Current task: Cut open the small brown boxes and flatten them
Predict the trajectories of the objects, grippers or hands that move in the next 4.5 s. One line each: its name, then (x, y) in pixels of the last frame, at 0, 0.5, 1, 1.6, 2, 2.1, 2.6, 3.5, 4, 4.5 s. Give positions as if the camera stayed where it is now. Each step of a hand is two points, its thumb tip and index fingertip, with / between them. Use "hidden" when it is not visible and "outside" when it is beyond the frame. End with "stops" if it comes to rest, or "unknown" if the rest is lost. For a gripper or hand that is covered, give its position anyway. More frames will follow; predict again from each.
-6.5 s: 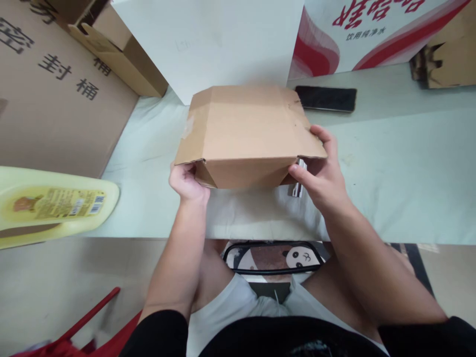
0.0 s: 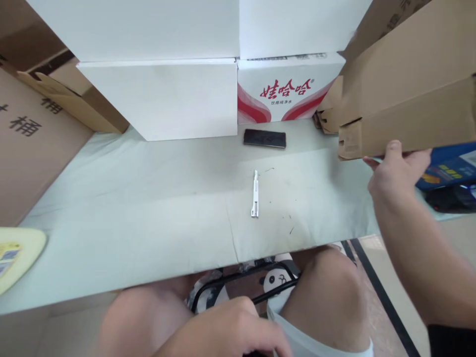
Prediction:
small brown cardboard box: (413, 89) (347, 114) stops
small brown cardboard box: (78, 94) (78, 94) (78, 94) (78, 94) (78, 94) (78, 94) (78, 94) (12, 171) (79, 167) (49, 212)
small brown cardboard box: hidden hidden hidden hidden hidden hidden (14, 46) (14, 46) (44, 90) (62, 123)
right hand: (385, 144)/(409, 139) (319, 147)/(322, 158) (252, 259)/(259, 268) (246, 236)/(247, 246) (225, 245)/(229, 256) (208, 245)/(215, 256) (123, 161)/(131, 163) (37, 205)/(35, 208) (82, 126)/(43, 103) (75, 147)/(62, 143)

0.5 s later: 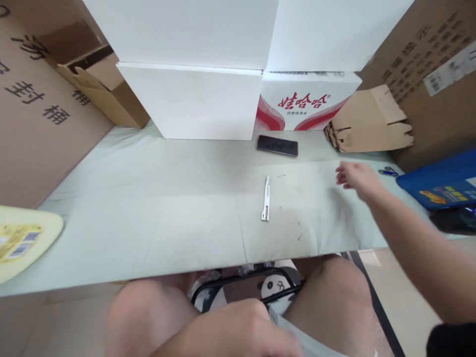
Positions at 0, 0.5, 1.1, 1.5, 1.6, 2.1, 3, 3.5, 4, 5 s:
small brown cardboard box: (108, 87) (108, 87) (108, 87) (108, 87) (108, 87) (108, 87) (47, 155) (100, 157) (70, 197) (160, 194)
small brown cardboard box: hidden hidden hidden hidden hidden (68, 43) (68, 43) (82, 82) (95, 114) (95, 114)
right hand: (331, 158)/(333, 169) (263, 260)/(268, 269) (256, 238)/(256, 247) (239, 243)/(241, 255) (225, 242)/(229, 254) (146, 154)/(152, 158) (70, 189)/(66, 192) (109, 119)/(78, 94) (104, 138)/(93, 133) (260, 211)/(257, 202)

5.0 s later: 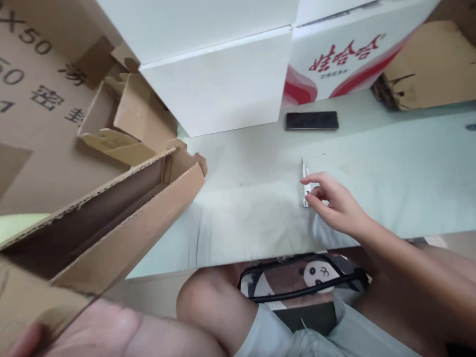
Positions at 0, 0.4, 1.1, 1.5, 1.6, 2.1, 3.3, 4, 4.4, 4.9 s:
small brown cardboard box: (199, 190) (222, 187) (273, 182) (288, 192) (288, 193) (289, 195) (282, 181) (282, 175) (284, 171) (284, 170)
right hand: (306, 196)/(301, 187) (315, 192)/(307, 182) (326, 197)/(322, 174) (377, 199)/(353, 206) (364, 200)/(349, 204) (365, 208)/(334, 175) (334, 202)/(336, 177) (331, 183)/(339, 143) (334, 179)/(326, 165) (354, 173)/(329, 152)

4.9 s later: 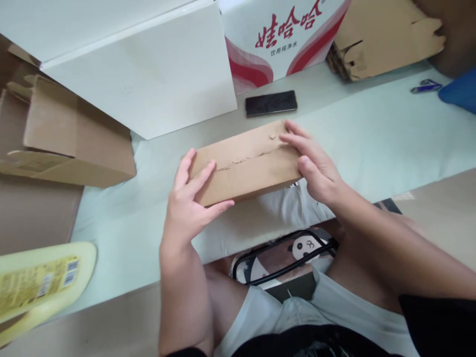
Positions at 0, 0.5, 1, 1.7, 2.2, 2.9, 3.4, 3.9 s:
small brown cardboard box: (245, 164) (224, 132) (236, 176) (235, 180) (244, 179) stops
white utility knife: (295, 183) (295, 183) (295, 183) (283, 163) (352, 74) (291, 184) (286, 186) (280, 188)
left hand: (232, 204)/(213, 164) (192, 176)/(219, 180) (200, 194)/(193, 168) (220, 198)/(224, 177) (239, 202)/(237, 175) (253, 205)/(246, 176) stops
right hand: (298, 161)/(277, 141) (278, 191)/(264, 154) (270, 216)/(247, 192) (289, 169)/(285, 158) (346, 118)/(364, 105) (280, 196)/(293, 196) (274, 197)/(284, 197) (270, 195)/(281, 198)

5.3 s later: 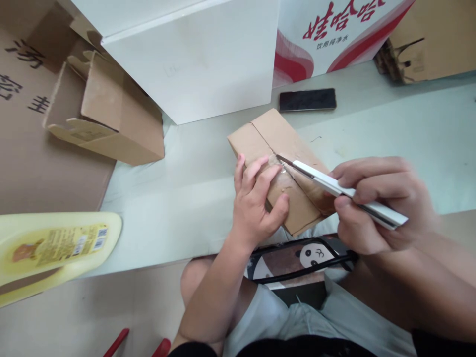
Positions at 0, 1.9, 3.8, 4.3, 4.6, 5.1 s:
small brown cardboard box: (284, 171) (289, 172) (254, 150) (278, 149) (274, 144) (268, 143)
white utility knife: (346, 192) hidden (321, 185) (321, 185) (321, 185) hidden
left hand: (289, 196)/(282, 169) (285, 194)/(280, 170) (205, 167)/(213, 167) (230, 171)/(225, 167) (231, 177)/(204, 153) (250, 185)/(206, 152)

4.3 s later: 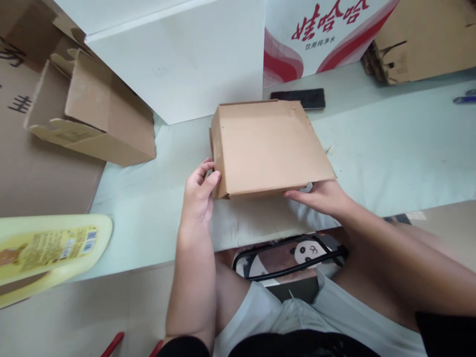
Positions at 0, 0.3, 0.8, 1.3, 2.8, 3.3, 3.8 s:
small brown cardboard box: (268, 149) (263, 144) (257, 143) (256, 146) (288, 222) (280, 216) (282, 202)
left hand: (220, 171)/(216, 168) (220, 177)/(194, 153) (240, 185)/(196, 153) (232, 185)/(179, 151) (224, 190)/(220, 185) (226, 196)/(222, 187) (226, 187)/(227, 176)
right hand: (281, 190)/(283, 161) (278, 184)/(288, 169) (287, 176)/(294, 164) (311, 160)/(301, 158) unknown

